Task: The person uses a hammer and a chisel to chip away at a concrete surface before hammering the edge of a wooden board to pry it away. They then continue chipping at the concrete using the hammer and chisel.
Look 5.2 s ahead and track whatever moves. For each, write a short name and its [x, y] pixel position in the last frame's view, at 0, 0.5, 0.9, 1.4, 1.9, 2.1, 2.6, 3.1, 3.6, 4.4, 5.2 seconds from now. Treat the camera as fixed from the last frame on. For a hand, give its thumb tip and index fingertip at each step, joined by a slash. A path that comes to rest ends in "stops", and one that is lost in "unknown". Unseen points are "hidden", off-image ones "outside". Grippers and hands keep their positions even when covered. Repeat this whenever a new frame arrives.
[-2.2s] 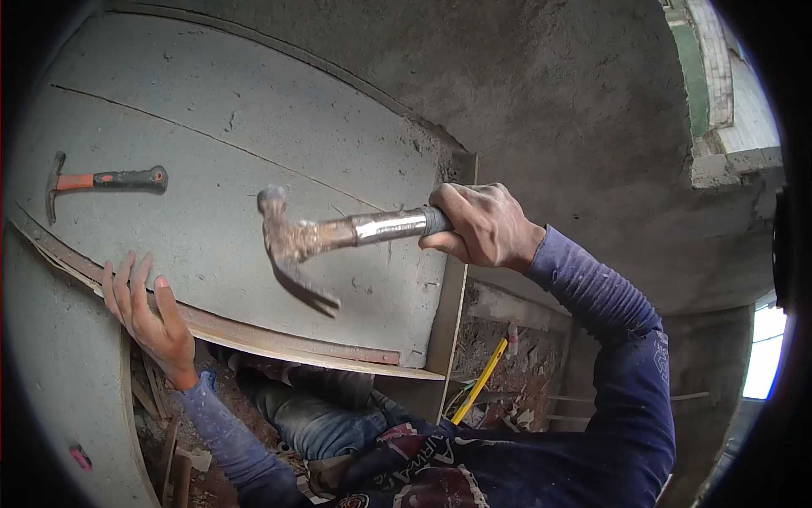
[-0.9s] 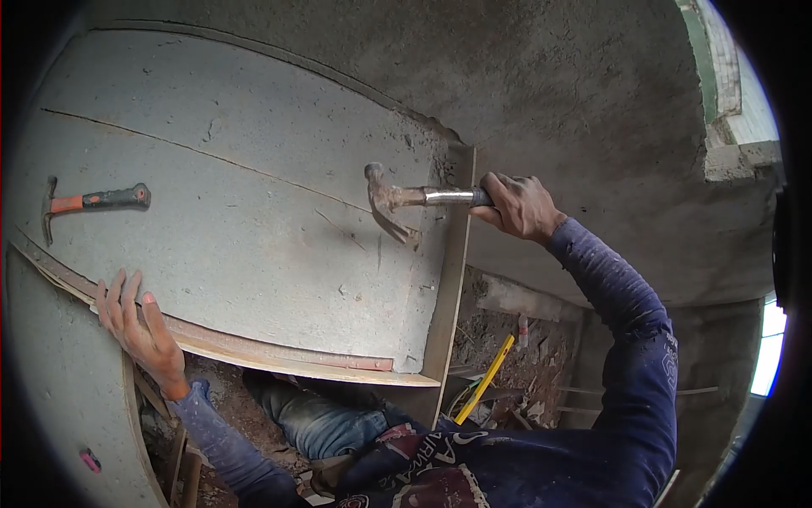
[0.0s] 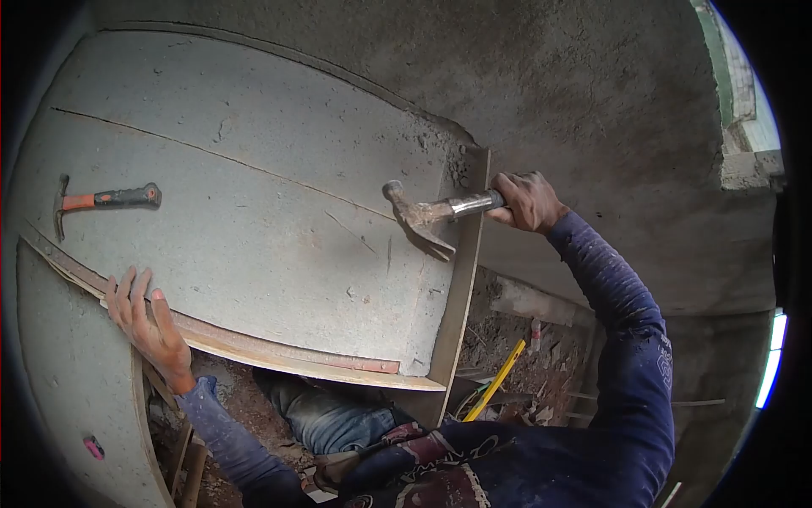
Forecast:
steel claw hammer with dark grip: [459, 207] [460, 184] [359, 265] [324, 270] [320, 264] [317, 270] [314, 278] stops
left hand: [157, 294]/[144, 271] [181, 289]/[156, 273] [237, 422]/[240, 426] outside outside outside outside outside outside outside outside/[342, 507]
right hand: [486, 207]/[497, 185] [475, 227]/[474, 235] [379, 298]/[392, 293] [336, 299]/[355, 276] [313, 295]/[320, 269] [315, 301]/[320, 272] [317, 311]/[321, 284] [319, 307]/[322, 281] [319, 306]/[321, 283] [322, 306]/[322, 284] [322, 309]/[323, 296]

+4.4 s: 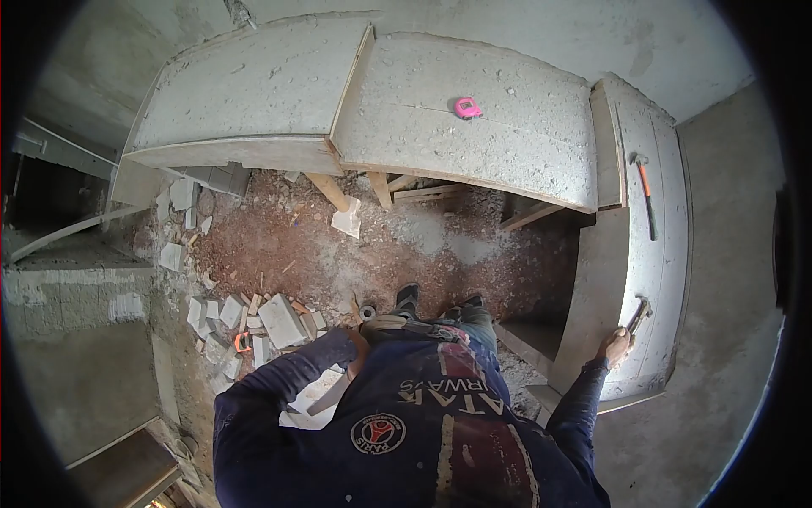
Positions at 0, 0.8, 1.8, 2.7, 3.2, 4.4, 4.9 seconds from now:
steel claw hammer with dark grip: [634, 323] [634, 324] [635, 322] [634, 323] [634, 322] [629, 328] [647, 338]
left hand: [352, 376]/[351, 361] [351, 376]/[354, 362] [355, 375]/[358, 362] [357, 377]/[368, 367] [355, 377]/[367, 368] [395, 281]/[400, 269] [664, 267]/[672, 268]
right hand: [620, 331]/[622, 328] [618, 331]/[616, 330] [621, 331]/[620, 328] [620, 329]/[619, 329] [622, 331]/[619, 330] [613, 346]/[621, 349] [638, 334]/[635, 333]

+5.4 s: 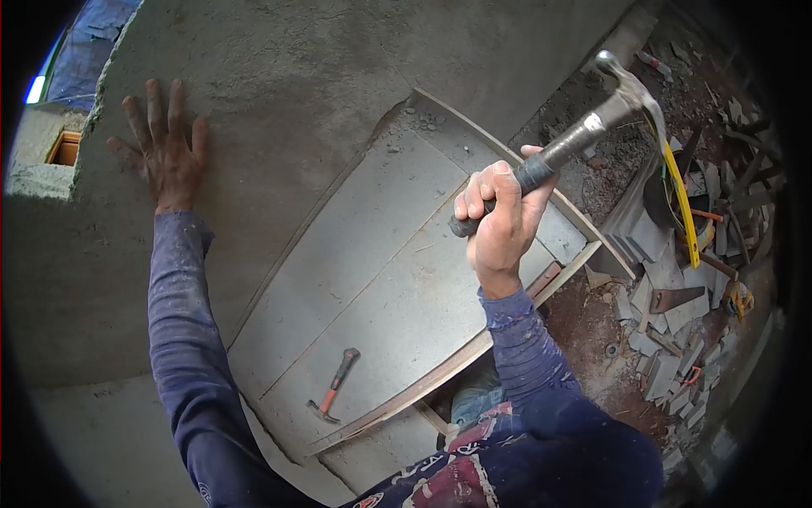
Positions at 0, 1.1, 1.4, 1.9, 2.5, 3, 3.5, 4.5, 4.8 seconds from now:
steel claw hammer with dark grip: [574, 140] [452, 168] [387, 148] [395, 147] [419, 159] [402, 168] [379, 183] [368, 192] [608, 135]
right hand: [488, 163]/[505, 150] [390, 179]/[402, 179] [356, 168]/[378, 163] [371, 175]/[381, 175] [398, 191]/[409, 189] [382, 201]/[393, 198] [370, 213]/[375, 209] [346, 220]/[354, 217] [535, 122]/[544, 130]

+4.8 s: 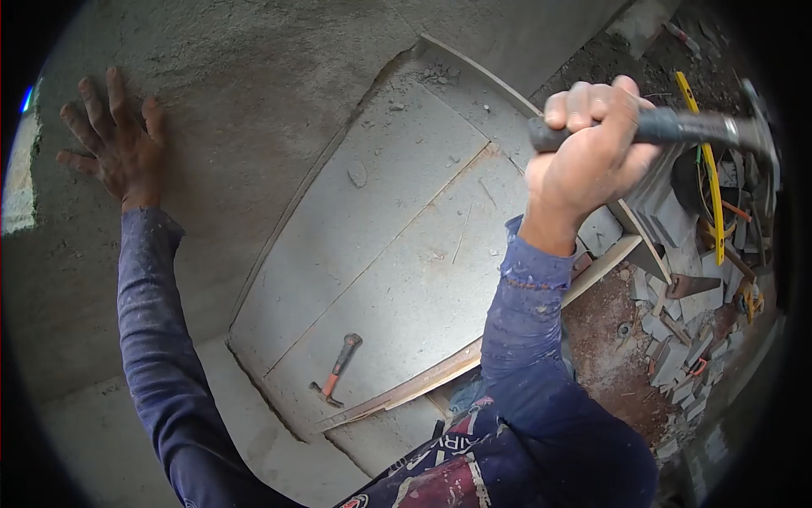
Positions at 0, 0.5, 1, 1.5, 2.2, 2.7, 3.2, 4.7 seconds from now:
steel claw hammer with dark grip: [691, 127] [611, 90] [501, 103] [428, 129] [646, 120] [586, 97] [484, 111] [345, 174]
right hand: [596, 88]/[604, 100] [531, 108]/[540, 114] [442, 145]/[458, 145] [393, 173]/[404, 171] [551, 111]/[561, 117] [511, 124]/[525, 127] [428, 150]/[444, 150] [333, 208]/[344, 197]

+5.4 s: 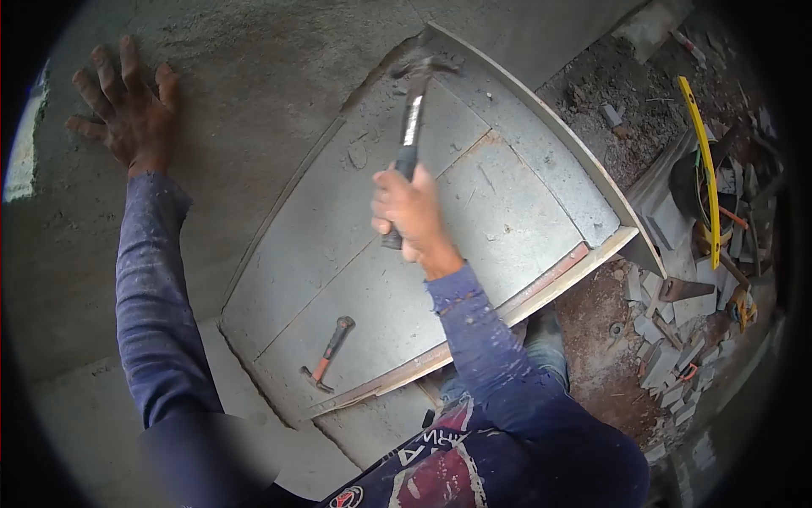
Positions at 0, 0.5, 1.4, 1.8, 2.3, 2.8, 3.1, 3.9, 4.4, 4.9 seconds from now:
steel claw hammer with dark grip: [411, 130] [363, 157] [687, 161] [537, 75] [406, 163] [585, 179] [636, 137] [261, 227] [252, 258] [266, 269]
right hand: [379, 174]/[392, 174] [345, 185]/[356, 185] [580, 86]/[583, 100] [477, 111]/[491, 116] [398, 217]/[416, 215] [600, 254]/[609, 239] [667, 194]/[671, 176] [312, 220]/[273, 218] [304, 261]/[274, 245] [333, 250]/[303, 237]

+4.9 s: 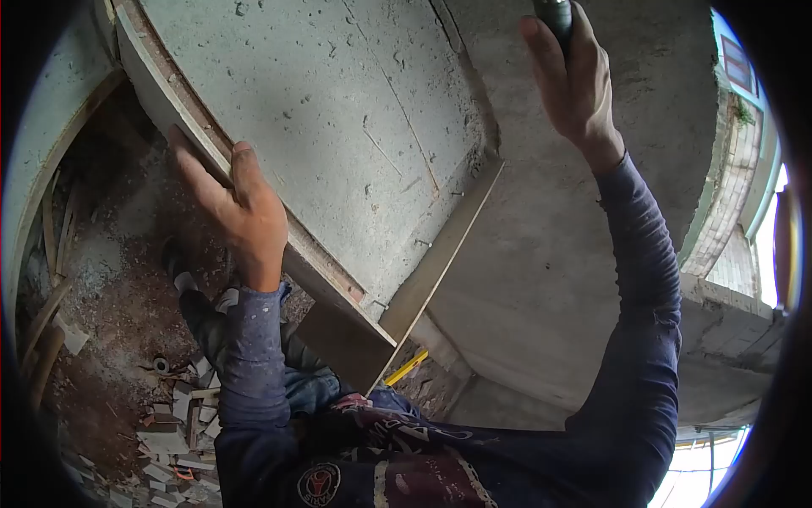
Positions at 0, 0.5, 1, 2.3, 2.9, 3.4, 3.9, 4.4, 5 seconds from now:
steel claw hammer with dark grip: [551, 6] [542, 12] [531, 19] [518, 162] [510, 129] [501, 125] hidden hidden hidden
left hand: [241, 143]/[180, 132] [241, 143]/[181, 124] [243, 143]/[181, 125] [239, 142]/[175, 129] [241, 148]/[179, 132] [244, 150]/[182, 139] [66, 208]/[77, 154] unknown
right hand: [515, 62]/[530, 45] [515, 73]/[539, 69] [521, 74]/[542, 65] [525, 182]/[542, 181] [527, 149]/[543, 145] [508, 150]/[521, 149] [206, 239]/[228, 187] [158, 401]/[155, 365] [298, 425]/[296, 426]

